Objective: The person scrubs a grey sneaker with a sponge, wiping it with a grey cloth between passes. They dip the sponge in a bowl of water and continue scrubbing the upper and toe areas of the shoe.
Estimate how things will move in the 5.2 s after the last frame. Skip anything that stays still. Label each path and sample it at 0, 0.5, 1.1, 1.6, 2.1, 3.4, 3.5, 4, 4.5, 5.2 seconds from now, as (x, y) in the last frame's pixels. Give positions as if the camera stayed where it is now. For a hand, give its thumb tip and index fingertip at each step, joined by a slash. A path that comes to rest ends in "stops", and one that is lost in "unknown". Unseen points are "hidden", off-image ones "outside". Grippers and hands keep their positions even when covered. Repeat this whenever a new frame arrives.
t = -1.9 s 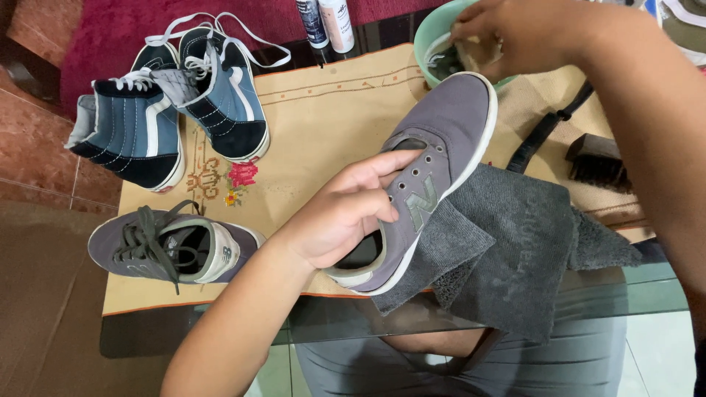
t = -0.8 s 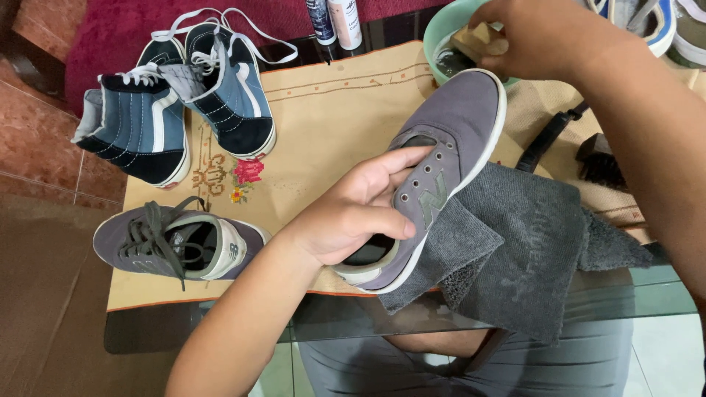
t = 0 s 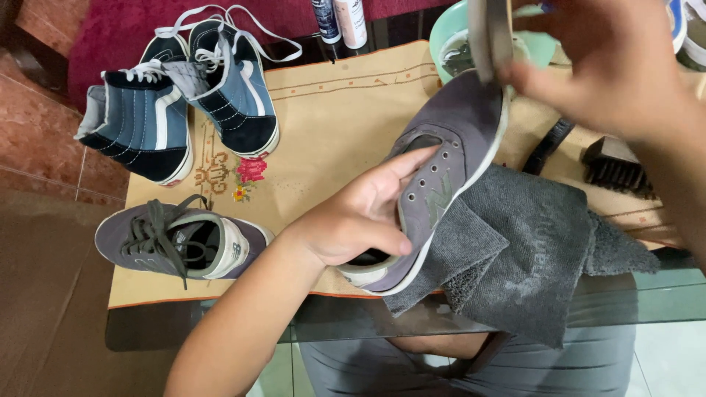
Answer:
wooden brush with white bristles: (491, 37) (449, 171) (437, 194) (468, 137) (433, 210) (454, 166) (437, 203) (462, 153) (451, 170) (444, 181)
left hand: (404, 230)/(440, 154) (342, 123)/(453, 145) (331, 127)/(445, 141) (332, 129)/(455, 145) (330, 135)/(444, 142) (336, 134)/(451, 137) (335, 135)/(449, 135) (332, 132)/(453, 141) (333, 134)/(445, 145) (337, 138)/(445, 152)
right hand: (505, 67)/outside (467, 193)/(427, 157) (428, 247)/(400, 185) (442, 183)/(437, 114) (425, 269)/(395, 209) (433, 217)/(422, 151) (423, 261)/(402, 194) (436, 210)/(431, 152) (427, 224)/(425, 163) (427, 246)/(419, 172)

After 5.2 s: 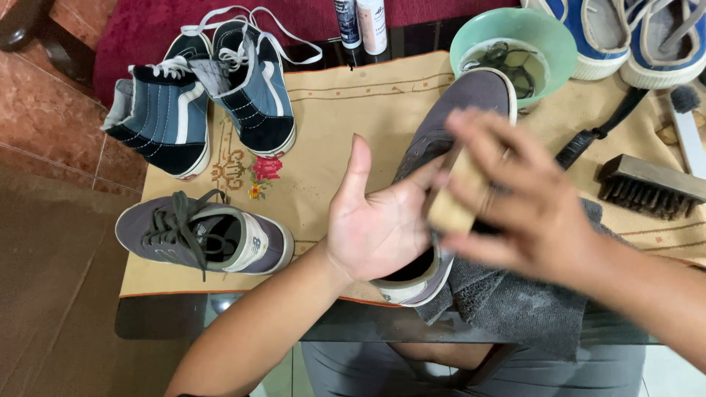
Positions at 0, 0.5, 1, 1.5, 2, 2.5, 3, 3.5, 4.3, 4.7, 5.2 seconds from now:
grey laceless sneaker: (445, 187) (449, 185) (444, 188) (448, 185) (442, 187) (448, 194) (455, 193) (446, 191) (446, 190) (449, 190) (461, 192)
wooden brush with white bristles: (463, 185) (455, 205) (473, 170) (452, 213) (475, 172) (479, 135) (465, 222) (489, 171) (508, 142) (556, 99) (492, 223)
left hand: (358, 138)/(465, 157) (356, 141)/(468, 166) (355, 136)/(473, 146) (351, 137)/(468, 149) (346, 134)/(465, 148) (351, 130)/(466, 158) (359, 133)/(467, 164) (357, 132)/(462, 157) (362, 132)/(458, 152) (368, 132)/(462, 157) (428, 265)/(478, 185)
right hand: (442, 249)/(438, 175) (433, 269)/(428, 201) (446, 228)/(448, 158) (438, 256)/(432, 199) (453, 228)/(444, 172) (459, 202)/(446, 144) (470, 270)/(445, 235) (480, 228)/(462, 188) (491, 201)/(487, 144) (593, 120)/(564, 66) (497, 271)/(470, 208)

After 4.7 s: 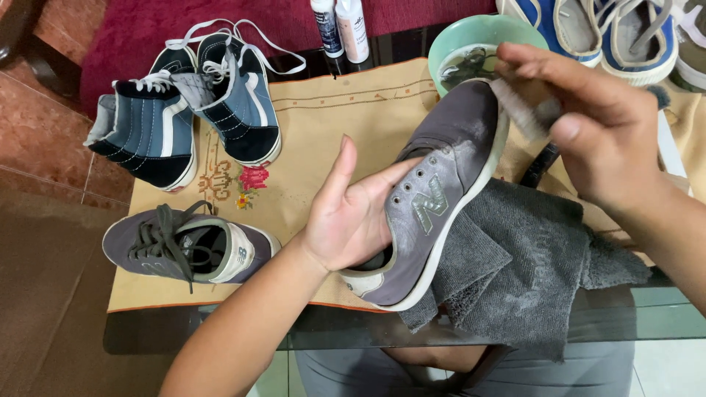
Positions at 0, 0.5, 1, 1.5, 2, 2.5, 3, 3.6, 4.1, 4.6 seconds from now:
wooden brush with white bristles: (527, 104) (473, 226) (481, 158) (463, 181) (447, 218) (466, 162) (488, 144) (586, 100) (571, 112) (571, 112)
small white-handled brush: (670, 143) (670, 143) (670, 143) (670, 143) (670, 143) (670, 143) (670, 143) (670, 143) (673, 144) (601, 52)
left hand: (348, 141)/(442, 162) (410, 271)/(458, 189) (372, 166)/(466, 182) (364, 161)/(469, 172) (362, 162)/(466, 176) (354, 158)/(462, 162) (345, 146)/(455, 162) (345, 145)/(449, 165) stops
right hand: (559, 124)/(531, 72) (476, 274)/(448, 213) (453, 222)/(455, 153) (431, 246)/(437, 172) (431, 278)/(422, 218) (435, 230)/(437, 171) (467, 181)/(471, 124) (615, 51)/(575, 77) (654, 94)/(688, 102) (633, 43)/(626, 58)

